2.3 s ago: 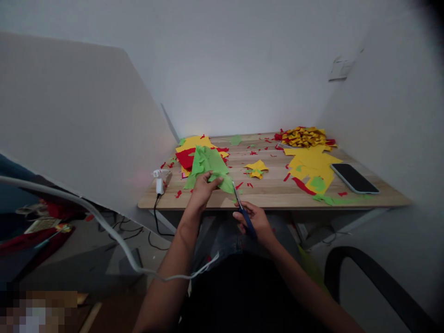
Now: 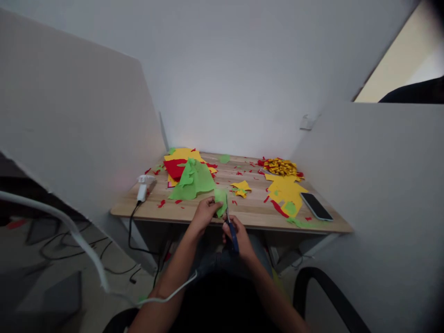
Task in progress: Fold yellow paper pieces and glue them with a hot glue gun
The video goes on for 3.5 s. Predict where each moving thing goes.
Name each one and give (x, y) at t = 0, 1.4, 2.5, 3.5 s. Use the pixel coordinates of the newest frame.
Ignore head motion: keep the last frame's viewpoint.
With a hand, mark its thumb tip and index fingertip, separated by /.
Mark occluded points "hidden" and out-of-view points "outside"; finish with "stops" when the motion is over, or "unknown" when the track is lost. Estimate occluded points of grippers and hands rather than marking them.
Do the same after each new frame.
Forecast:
small green paper piece: (221, 202) (221, 203) (220, 207) (215, 195)
left hand: (225, 204)/(220, 206) (226, 203)/(220, 206) (221, 201)/(217, 203) (212, 187)/(208, 188)

